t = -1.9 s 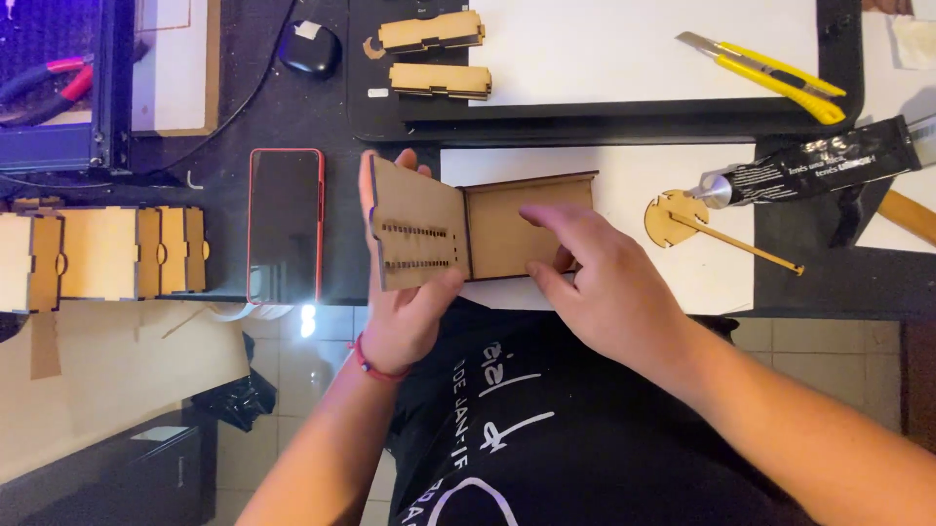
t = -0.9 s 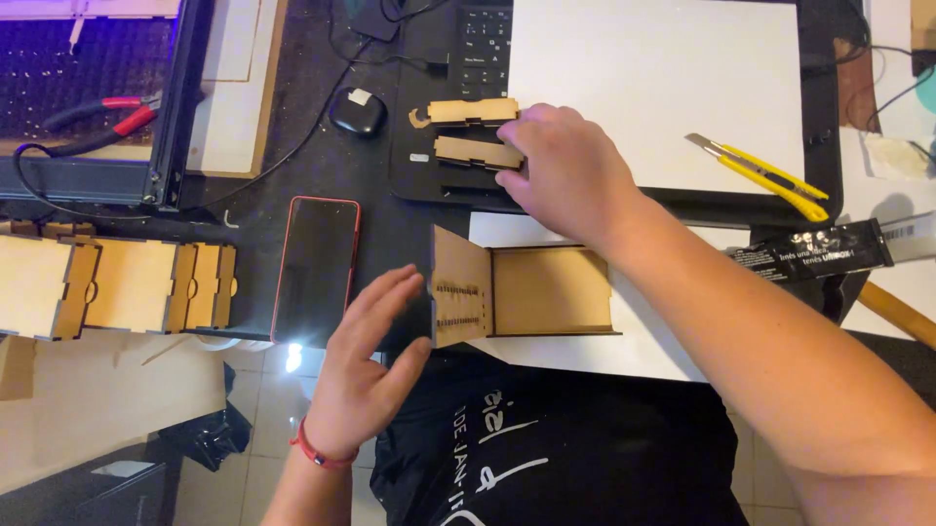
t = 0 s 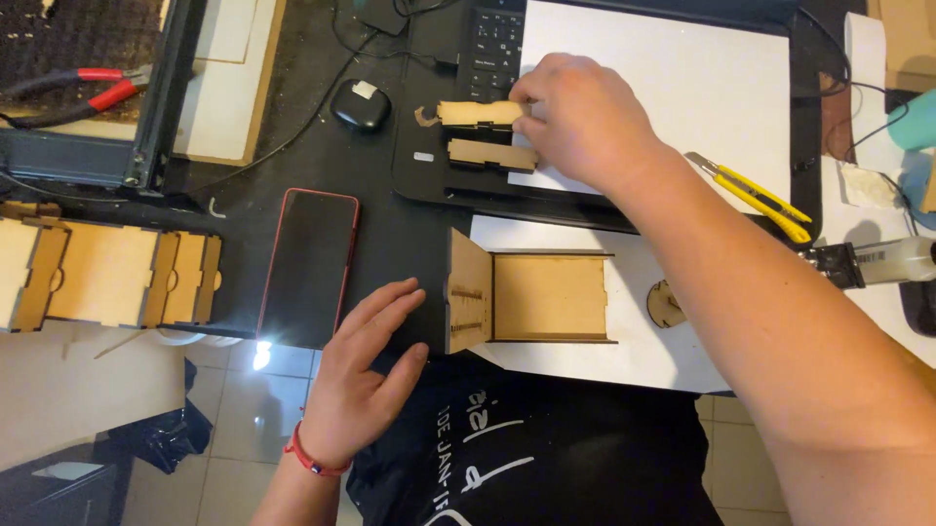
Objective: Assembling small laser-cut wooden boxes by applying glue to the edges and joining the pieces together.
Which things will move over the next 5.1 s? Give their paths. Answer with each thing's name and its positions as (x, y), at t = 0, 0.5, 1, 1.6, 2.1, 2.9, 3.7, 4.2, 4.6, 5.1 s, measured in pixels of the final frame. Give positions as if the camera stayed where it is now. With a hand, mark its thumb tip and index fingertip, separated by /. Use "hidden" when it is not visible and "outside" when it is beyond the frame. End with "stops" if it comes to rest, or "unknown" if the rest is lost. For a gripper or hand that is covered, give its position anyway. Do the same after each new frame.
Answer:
notched wooden side piece: (481, 113) (702, 314) (693, 426) (698, 381) stops
thin wooden glue stick: (746, 339) (746, 339) (723, 335) (708, 318) (688, 310) (738, 296) (729, 311) (707, 309) (695, 307) (696, 312)
left hand: (420, 347)/(422, 295) (563, 431)/(595, 416) (669, 429)/(664, 415) (675, 387)/(667, 368) (667, 388)/(669, 372) stops
right hand: (525, 122)/(523, 114) (735, 293)/(721, 259) (735, 365)/(735, 334) (723, 332)/(722, 323) (708, 333)/(698, 322) (748, 311)/(732, 286) (752, 336)/(724, 320) (721, 333)/(710, 316) (710, 337)/(699, 320) (718, 335)/(700, 331)

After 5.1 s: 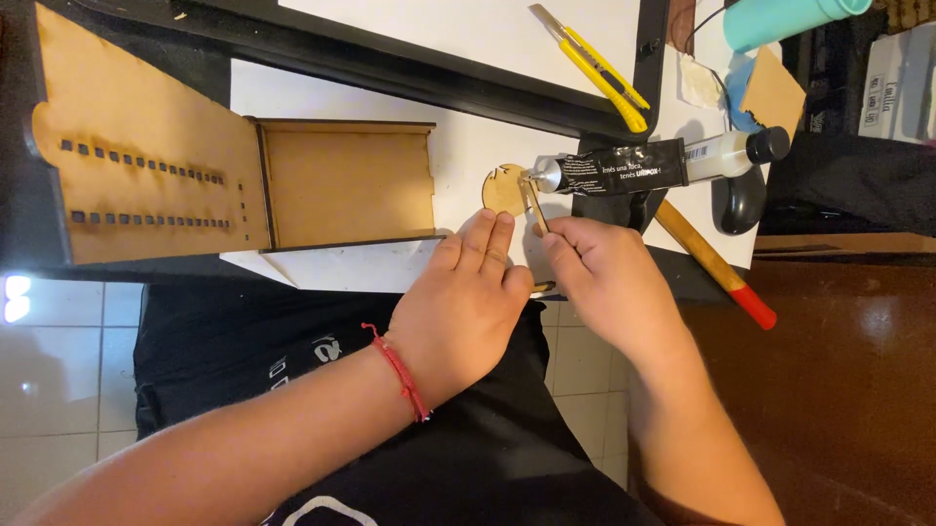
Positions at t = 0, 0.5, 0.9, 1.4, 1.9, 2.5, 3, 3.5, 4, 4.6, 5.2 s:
notched wooden side piece: (540, 286) (541, 287) (560, 293) (567, 277) (566, 281) (566, 276) (570, 276) (571, 275) (533, 278) (533, 257) (534, 267)
thin wooden glue stick: (538, 213) (616, 266) (721, 288) (629, 284) (612, 277) (628, 264) (637, 262) (613, 293) (642, 235) (590, 195) (559, 223)
left hand: (501, 296)/(506, 281) (508, 299)/(510, 283) (548, 306)/(521, 315) (552, 299)/(555, 309) (544, 307)/(523, 332) (545, 303)/(541, 321) (547, 300)/(520, 330) (550, 298)/(523, 331) (511, 305)/(509, 298) (497, 290)/(511, 253) (500, 297)/(496, 281)
right hand: (556, 236)/(540, 233) (625, 257)/(586, 245) (728, 293)/(692, 305) (657, 303)/(640, 287) (647, 299)/(633, 279) (666, 289)/(657, 262) (680, 289)/(664, 264) (652, 308)/(633, 289) (666, 261)/(652, 245) (609, 206)/(606, 230) (575, 250)/(569, 248)

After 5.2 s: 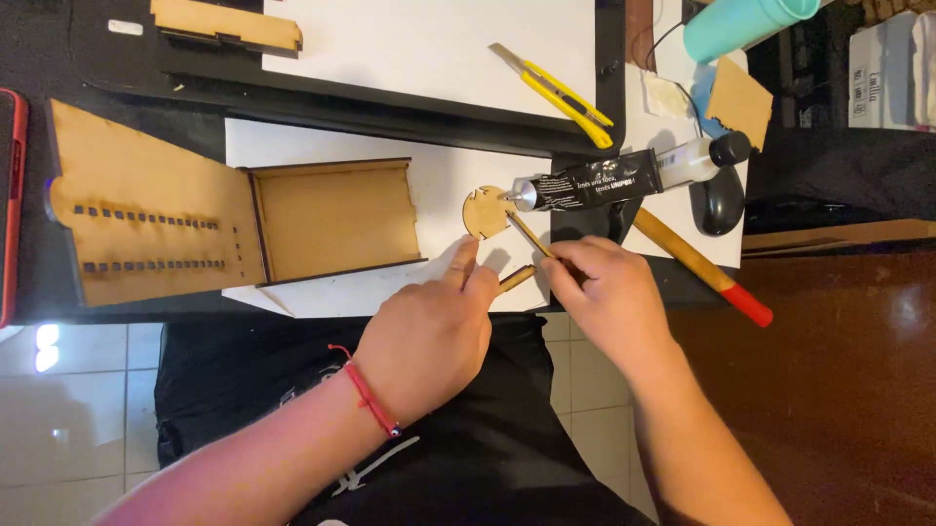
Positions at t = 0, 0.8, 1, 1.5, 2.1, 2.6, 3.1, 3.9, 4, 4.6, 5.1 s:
notched wooden side piece: (510, 282) (512, 285) (506, 288) (505, 254) (511, 243) (516, 244) (518, 246) (532, 254) (534, 254) (529, 252) (522, 241)
thin wooden glue stick: (534, 238) (530, 216) (560, 190) (606, 226) (566, 290) (544, 300) (561, 284) (561, 281) (554, 286) (561, 292) (562, 310)
left hand: (480, 312)/(475, 298) (479, 318)/(478, 298) (472, 315)/(481, 302) (481, 289)/(495, 270) (484, 270)/(500, 256) (485, 270)/(506, 256) (482, 270)/(504, 256) (498, 280)/(516, 269) (498, 280)/(515, 278) (507, 275)/(516, 280) (501, 266)/(505, 288)
right hand: (551, 263)/(547, 261) (544, 244)/(535, 234) (573, 221)/(565, 209) (623, 246)/(605, 240) (586, 300)/(576, 291) (575, 310)/(563, 303) (596, 295)/(586, 287) (602, 283)/(591, 274) (591, 289)/(581, 277) (602, 290)/(593, 284) (599, 313)/(592, 301)

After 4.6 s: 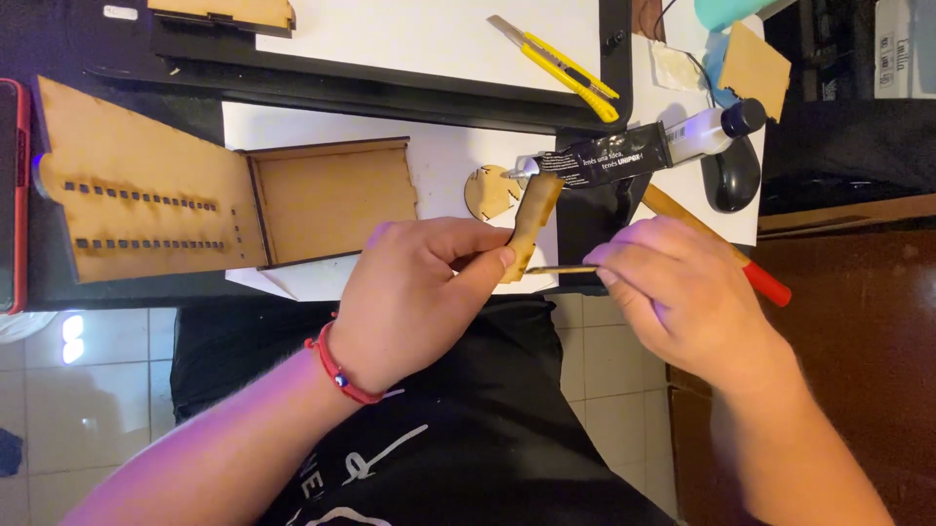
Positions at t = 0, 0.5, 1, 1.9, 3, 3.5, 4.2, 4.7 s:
notched wooden side piece: (529, 228) (522, 216) (527, 230) (528, 234) (518, 226) (524, 243) (535, 263) (530, 261)
thin wooden glue stick: (565, 269) (565, 288) (564, 273) (573, 273) (556, 295) (610, 261) (605, 184) (602, 174)
left hand: (506, 251)/(516, 258) (500, 242)/(505, 266) (506, 256)/(513, 278) (510, 259)/(519, 278) (506, 257)/(512, 272) (502, 272)/(514, 277) (504, 286)/(504, 308) (497, 285)/(486, 316)
right hand: (606, 266)/(597, 260) (603, 290)/(596, 278) (603, 277)/(589, 264) (604, 276)/(590, 264) (595, 303)/(581, 287) (650, 272)/(640, 257) (655, 191)/(648, 177) (659, 173)/(645, 169)

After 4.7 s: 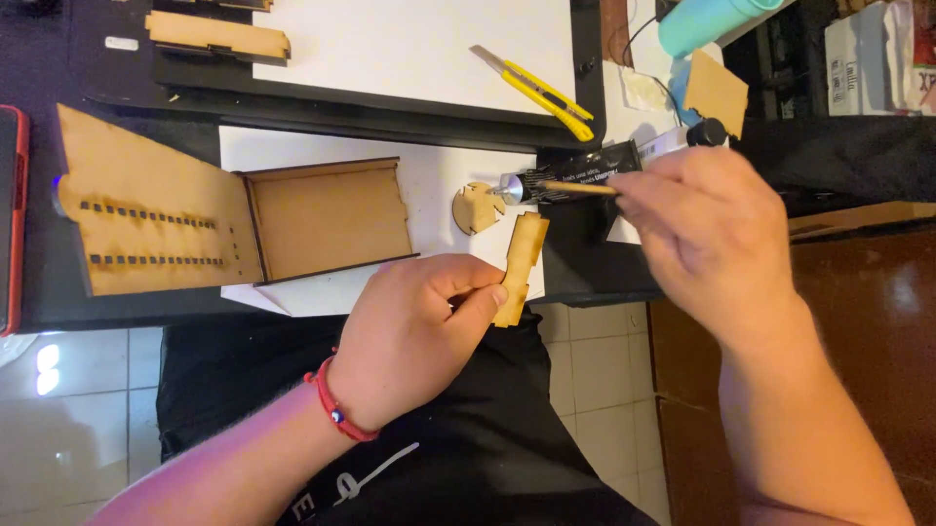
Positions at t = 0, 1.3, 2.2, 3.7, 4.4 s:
notched wooden side piece: (519, 269) (438, 282) (481, 274) (442, 238) hidden
thin wooden glue stick: (582, 187) (520, 223) (540, 228) (516, 219) (545, 229)
left hand: (489, 292)/(479, 322) (420, 310)/(435, 309) (458, 297)/(458, 323) (421, 270)/(430, 266) (479, 185)/(477, 219)
right hand: (633, 185)/(620, 182) (540, 244)/(532, 228) (589, 214)/(573, 215) (544, 235)/(535, 225) (658, 164)/(653, 147)

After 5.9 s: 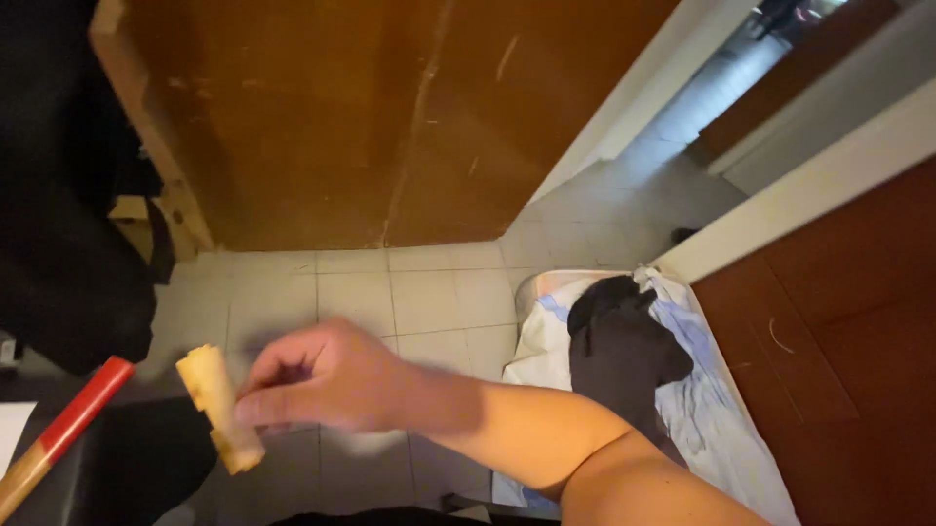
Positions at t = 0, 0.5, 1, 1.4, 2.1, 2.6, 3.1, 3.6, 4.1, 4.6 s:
wooden box with hinged lid: (43, 454) (43, 454) (43, 454) (79, 431) (96, 423) (114, 414) (130, 413) (144, 424) (107, 432) (111, 424)
notched wooden side piece: (221, 409) (431, 337) (266, 318) (270, 326) (273, 325) (282, 322) (282, 323) (283, 329) (279, 340) (272, 338)
right hand: (245, 415)/(242, 409) (430, 342)/(449, 364) (262, 323)/(285, 347) (266, 328)/(290, 347) (273, 324)/(293, 343) (269, 324)/(303, 335) (270, 322)/(300, 335) (329, 347)/(312, 339) (320, 373)/(270, 328) (322, 378)/(259, 332)

